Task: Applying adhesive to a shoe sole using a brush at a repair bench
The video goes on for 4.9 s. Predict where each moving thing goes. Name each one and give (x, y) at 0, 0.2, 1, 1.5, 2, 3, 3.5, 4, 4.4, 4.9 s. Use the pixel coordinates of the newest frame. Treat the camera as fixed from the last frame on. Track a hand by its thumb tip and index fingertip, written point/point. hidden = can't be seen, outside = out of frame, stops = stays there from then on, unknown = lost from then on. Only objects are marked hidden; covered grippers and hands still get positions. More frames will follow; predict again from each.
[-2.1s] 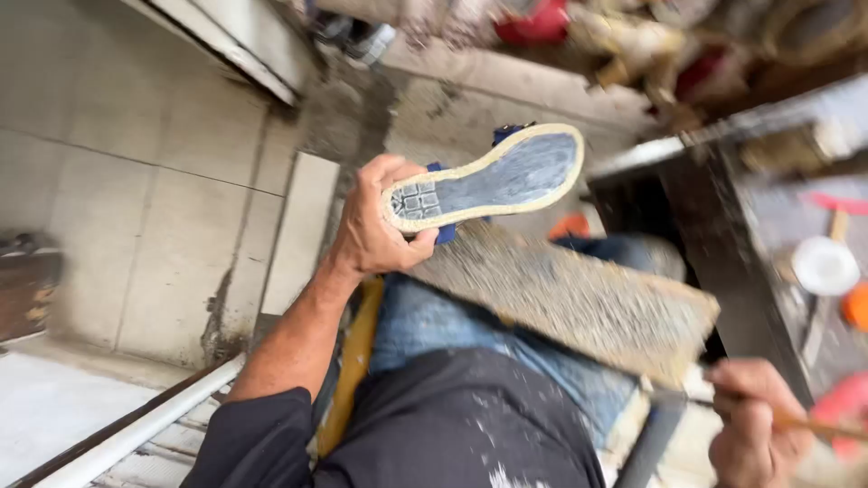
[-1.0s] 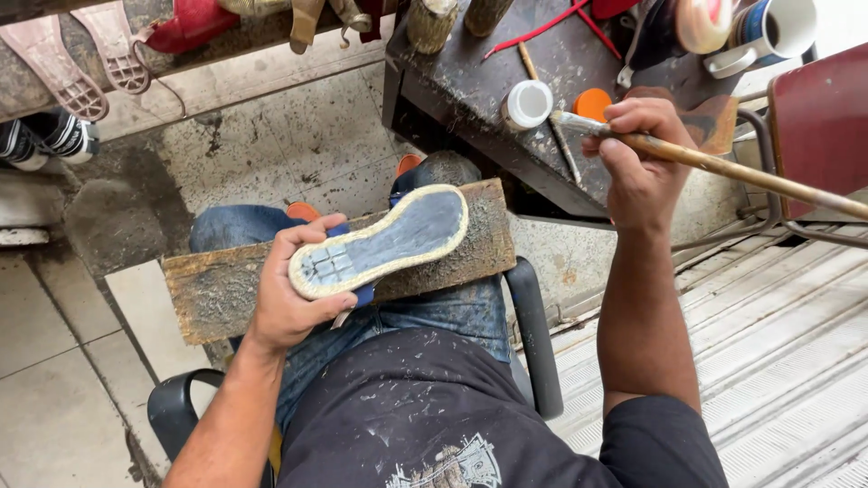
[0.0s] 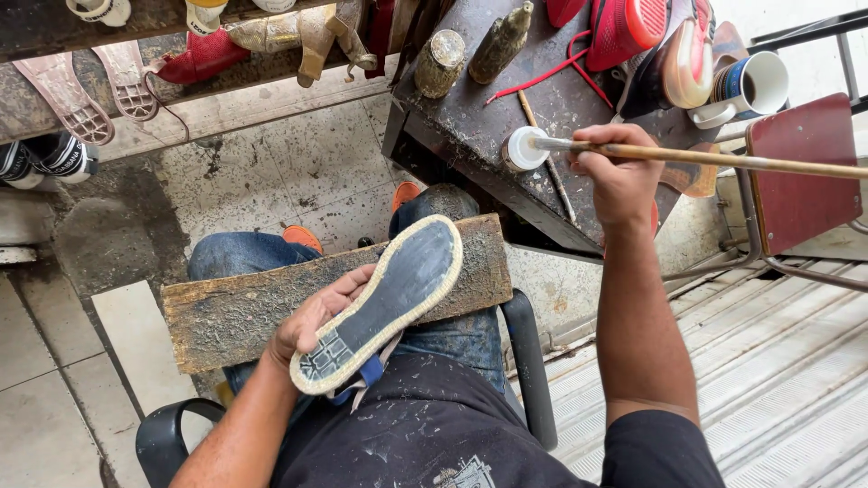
blue sandal with dark sole and beige rim: (381, 305) (385, 317) (381, 301) (379, 291) (385, 285) (357, 229) (342, 226) (350, 235) (353, 239) (343, 251)
long wooden-handled brush: (703, 157) (674, 170) (584, 277) (570, 322) (554, 297) (551, 140) (517, 129) (530, 136) (508, 189) (542, 207)
left hand: (302, 355)/(380, 270) (305, 345)/(383, 280) (313, 344)/(359, 264) (320, 348)/(370, 229) (350, 248)/(399, 224) (326, 161)/(362, 179) (316, 153)/(357, 169) (323, 168)/(359, 177) (327, 169)/(364, 180) (340, 168)/(370, 185)
right hand: (579, 153)/(591, 141) (593, 165)/(609, 149) (469, 252)/(487, 239) (437, 273)/(461, 269) (409, 266)/(422, 263) (369, 142)/(393, 135) (357, 207)/(373, 200) (375, 148)/(394, 144) (352, 213)/(364, 211) (372, 174)/(381, 185)

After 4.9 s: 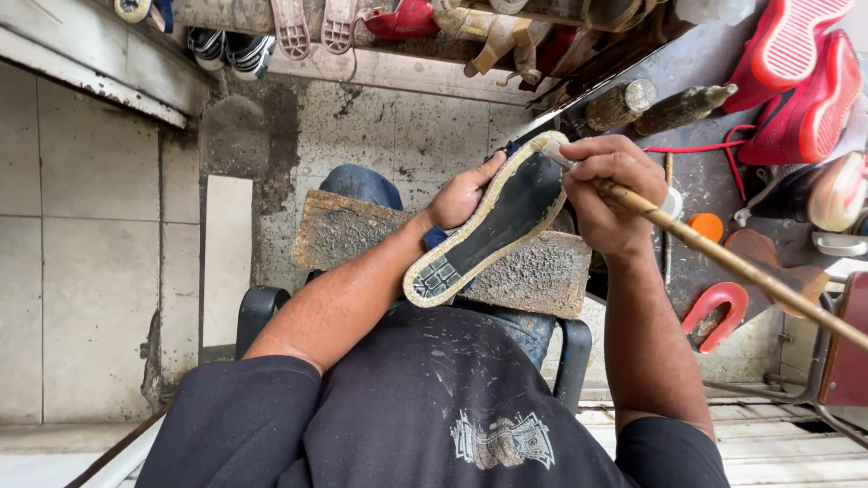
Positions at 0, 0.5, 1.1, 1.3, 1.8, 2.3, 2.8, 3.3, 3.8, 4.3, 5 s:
blue sandal with dark sole and beige rim: (491, 221) (488, 218) (479, 215) (483, 222) (434, 216) (449, 211) (465, 213) (515, 203) (519, 199) (523, 199) (518, 212)
long wooden-handled brush: (712, 249) (751, 230) (682, 205) (746, 205) outside (808, 253) (779, 260) (678, 202) (671, 208) (656, 224) (694, 181)
left hand: (531, 154)/(533, 177) (498, 150)/(512, 175) (506, 130)/(532, 163) (505, 144)/(530, 174) (415, 153)/(429, 154) (458, 156)/(488, 158) (462, 150)/(505, 170) (531, 136)/(529, 159) (521, 134)/(533, 141) (510, 137)/(543, 158) (526, 150)/(547, 170)
right hand: (566, 169)/(575, 181) (594, 152)/(601, 162) (531, 207)/(542, 213) (620, 133)/(626, 140) (759, 215)/(769, 208) (686, 205)/(699, 196) (739, 216)/(738, 228) (571, 190)/(597, 181) (558, 189)/(582, 191) (570, 190)/(590, 199) (580, 173)/(607, 174)

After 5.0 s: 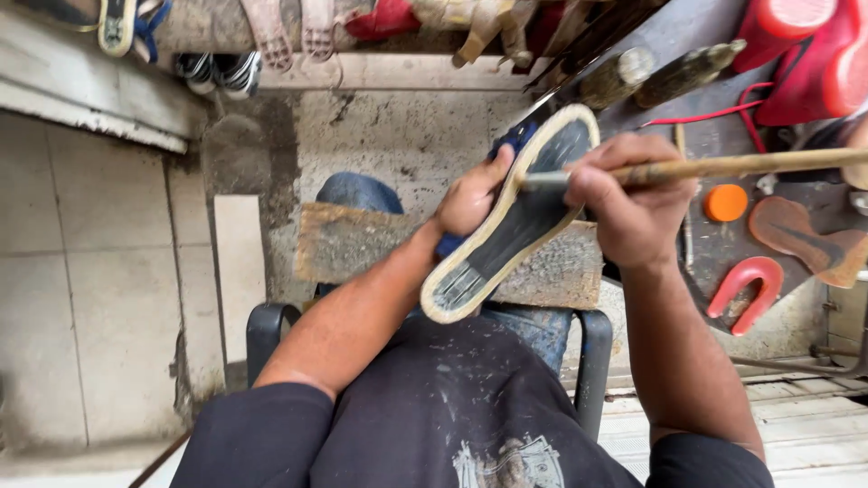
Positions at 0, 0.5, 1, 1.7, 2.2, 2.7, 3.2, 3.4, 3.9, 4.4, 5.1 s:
blue sandal with dark sole and beige rim: (513, 214) (521, 178) (521, 170) (515, 222) (525, 262) (514, 270) (520, 253) (528, 249) (532, 238) (555, 249) (516, 250)
long wooden-handled brush: (697, 168) (626, 258) (639, 264) (793, 217) outside (862, 234) (755, 250) (668, 266) (689, 272) (774, 274) (805, 231)
left hand: (514, 149)/(541, 167) (502, 115)/(510, 126) (504, 99)/(513, 114) (533, 146)/(554, 164) (546, 210)/(547, 232) (454, 234)/(489, 253) (476, 297)/(473, 227) (485, 286)/(479, 223) (505, 264)/(492, 196) (517, 198)/(540, 149) (518, 152)/(562, 137)
right hand: (571, 170)/(600, 168) (510, 240)/(525, 241) (516, 218)/(531, 232) (595, 140)/(620, 169) (728, 184)/(745, 185) (703, 184)/(720, 178) (731, 217)/(736, 235) (609, 268)/(593, 258) (560, 227)/(585, 226) (603, 210)/(635, 207) (620, 177)/(641, 186)

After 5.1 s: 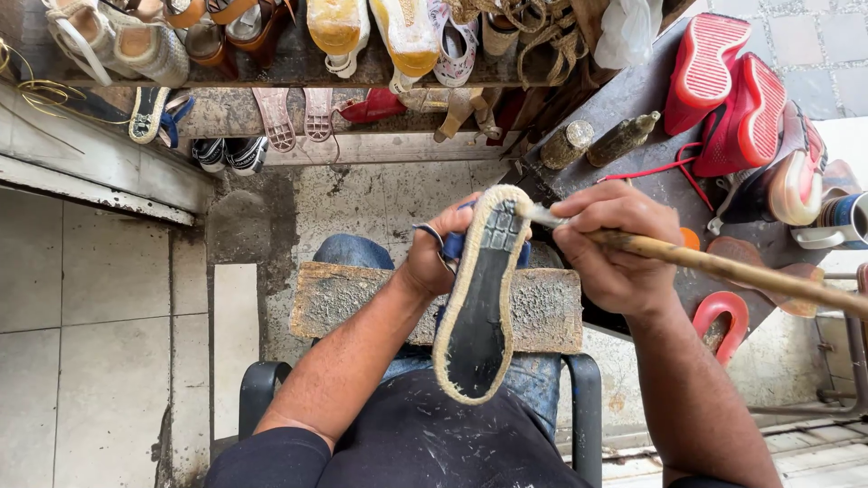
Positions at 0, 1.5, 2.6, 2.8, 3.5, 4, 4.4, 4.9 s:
blue sandal with dark sole and beige rim: (481, 294) (480, 300) (447, 322) (441, 324) (485, 305) (494, 301) (485, 295) (526, 305)
long wooden-handled brush: (698, 260) (683, 237) (810, 270) (777, 271) (638, 253) (629, 260) (770, 305) (713, 326)
left hand: (475, 212)/(510, 199) (480, 215)/(504, 224) (384, 268)/(475, 265) (414, 262)/(483, 285) (471, 225)/(527, 253) (474, 214)/(544, 237) (495, 213)/(542, 264) (522, 210)/(578, 260)
right hand: (554, 227)/(572, 233) (554, 238)/(581, 258) (673, 234)/(683, 236) (673, 233)/(689, 234) (543, 245)/(563, 237) (532, 259)/(547, 254) (723, 316)/(722, 305) (617, 286)/(648, 288)

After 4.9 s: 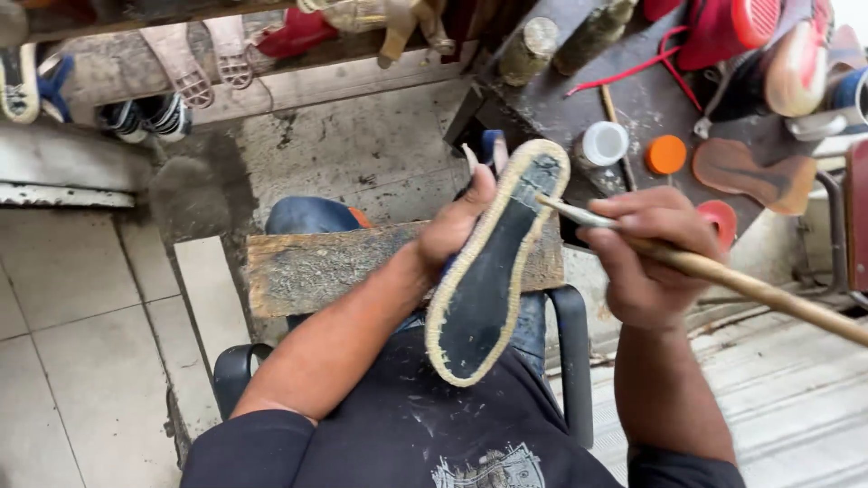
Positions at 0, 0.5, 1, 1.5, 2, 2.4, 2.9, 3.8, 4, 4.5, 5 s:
blue sandal with dark sole and beige rim: (494, 262) (478, 263) (468, 250) (472, 250) (461, 258) (447, 256) (450, 243) (384, 266) (394, 267) (444, 224) (448, 209)
long wooden-handled brush: (705, 268) (706, 158) (650, 265) (626, 245) (659, 163) (656, 189) (638, 256) (784, 166) (772, 174) (565, 223) (597, 246)
left hand: (475, 150)/(548, 201) (474, 158)/(542, 200) (466, 148)/(522, 178) (458, 169)/(505, 182) (440, 167)/(513, 185) (430, 163)/(495, 204) (414, 149)/(446, 130) (361, 209)/(409, 226) (368, 228)/(409, 225) (421, 171)/(459, 176) (410, 174)/(469, 186)
right hand: (592, 231)/(628, 229) (571, 141)/(612, 149) (494, 232)/(522, 270) (498, 194)/(516, 215) (536, 139)/(561, 157) (520, 194)/(541, 213) (514, 180)/(528, 215) (656, 142)/(673, 139) (670, 141)/(686, 141) (460, 255)/(480, 225) (452, 232)/(470, 225)

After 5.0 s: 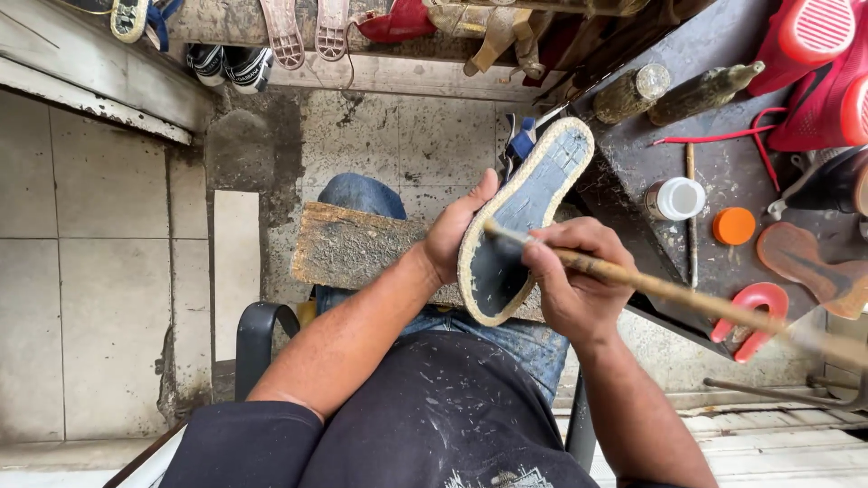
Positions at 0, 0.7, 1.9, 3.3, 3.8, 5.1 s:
blue sandal with dark sole and beige rim: (522, 221) (535, 214) (531, 207) (501, 221) (541, 195) (539, 182)
long wooden-handled brush: (681, 294) (666, 287) (654, 305) outside (669, 246) (665, 321)
left hand: (496, 177)/(550, 204) (513, 172)/(562, 191) (517, 151)/(561, 171) (472, 170)/(533, 207) (504, 154)/(569, 189) (498, 150)/(565, 174)
right hand: (530, 243)/(550, 241) (516, 275)/(543, 282) (530, 293)/(534, 299) (726, 210)/(750, 209) (595, 262)/(594, 242) (516, 288)/(539, 284)

